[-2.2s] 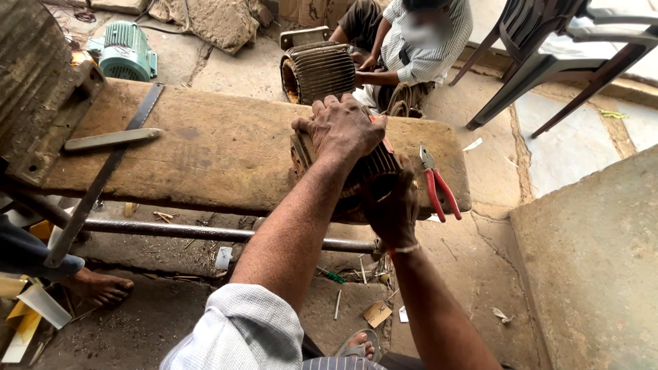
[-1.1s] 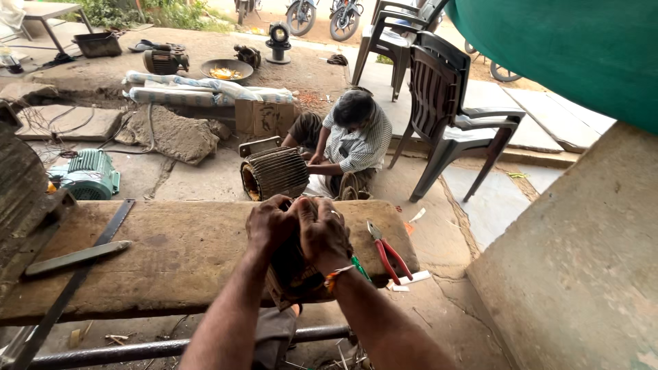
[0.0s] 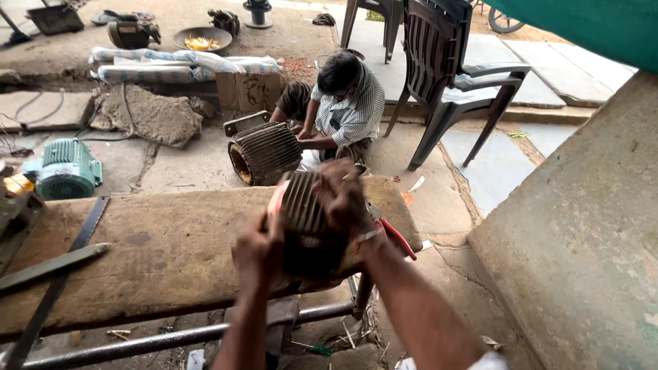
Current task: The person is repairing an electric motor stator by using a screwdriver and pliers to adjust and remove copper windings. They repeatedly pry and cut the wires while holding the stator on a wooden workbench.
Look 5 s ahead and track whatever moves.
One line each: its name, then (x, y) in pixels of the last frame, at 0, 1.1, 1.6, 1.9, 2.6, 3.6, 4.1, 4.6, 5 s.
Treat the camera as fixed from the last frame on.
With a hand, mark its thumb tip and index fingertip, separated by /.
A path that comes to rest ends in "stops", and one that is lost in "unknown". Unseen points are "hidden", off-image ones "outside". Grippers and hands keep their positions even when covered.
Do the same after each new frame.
red-handled pliers: (396, 236) (396, 236) (396, 236) (396, 236) (396, 236) (382, 273) (321, 292) (320, 279) (326, 283)
left hand: (277, 214)/(279, 218) (284, 184)/(274, 192) (321, 189)/(292, 173) (321, 194)/(294, 173) (321, 195)/(292, 173) (322, 198)/(291, 174) stops
right hand: (317, 171)/(333, 156) (331, 214)/(338, 196) (336, 220)/(340, 203) (308, 311)/(318, 265) (319, 311)/(317, 281) (384, 299)/(380, 295) (330, 322)/(325, 291) (318, 290)/(336, 303) (324, 296)/(328, 302)

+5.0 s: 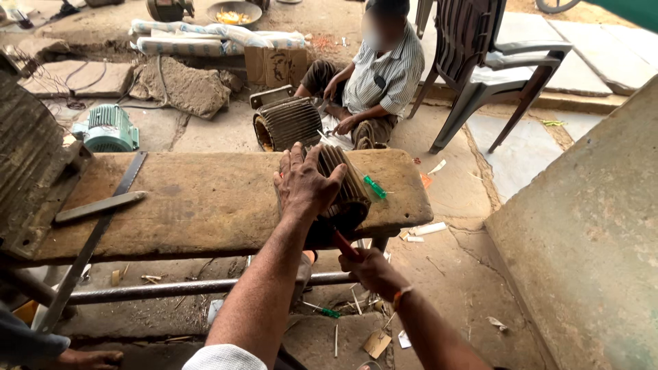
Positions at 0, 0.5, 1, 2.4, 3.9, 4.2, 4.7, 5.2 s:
left hand: (341, 169)/(316, 145) (341, 170)/(315, 146) (344, 167)/(316, 144) (346, 167)/(320, 143) (354, 166)/(327, 143) stops
right hand: (339, 260)/(342, 267) (338, 266)/(343, 273) (342, 264)/(344, 276) (347, 248)/(340, 241) (337, 259)/(336, 254) (360, 243)/(352, 239) (357, 257)/(352, 256) (351, 249)/(348, 242)

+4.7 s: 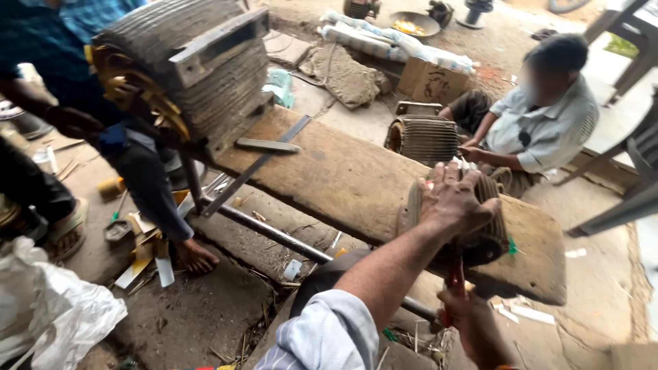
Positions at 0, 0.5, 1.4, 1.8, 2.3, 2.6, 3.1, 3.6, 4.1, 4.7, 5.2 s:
red-handled pliers: (454, 280) (457, 272) (441, 279) (455, 276) (440, 284) (434, 285) (461, 309) (456, 278) (449, 276) (436, 286) (463, 275)
left hand: (497, 203)/(478, 166) (497, 205)/(475, 171) (488, 206)/(468, 172) stops
right hand: (448, 293)/(441, 288) (441, 281)/(440, 273) (422, 290)/(429, 295) (456, 297)/(439, 303) (422, 305)/(429, 294) (422, 311)/(428, 310) (502, 338)/(457, 299) (481, 272)/(457, 259) (430, 296)/(425, 284) (425, 323)/(421, 312) (487, 282)/(459, 263)

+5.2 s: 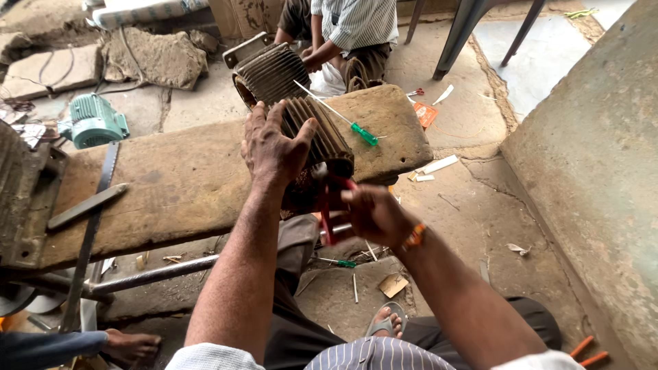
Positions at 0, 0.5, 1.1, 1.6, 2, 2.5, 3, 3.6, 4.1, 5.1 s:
red-handled pliers: (329, 200) (332, 200) (340, 200) (338, 202) (336, 208) (346, 237) (328, 221) (372, 222) (323, 219) (325, 203)
right hand: (347, 195)/(323, 191) (343, 228)/(326, 182) (332, 219)/(334, 215) (331, 230)/(323, 221) (326, 237)/(325, 234) (362, 283)/(349, 271) (320, 257)/(320, 250) (381, 268)/(371, 252) (313, 249)/(319, 226) (339, 233)/(332, 212)

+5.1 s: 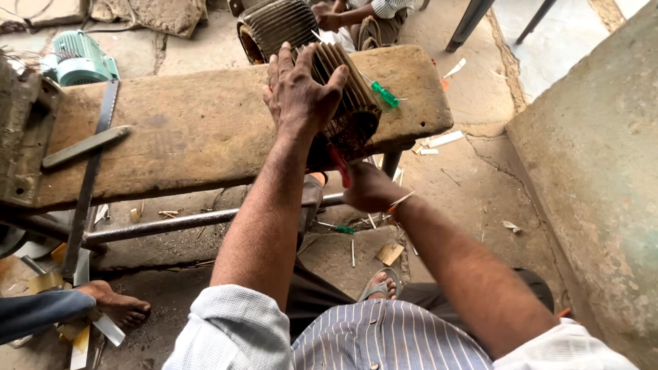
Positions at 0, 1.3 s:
right hand: (352, 196)/(345, 175) (342, 179)/(356, 173)

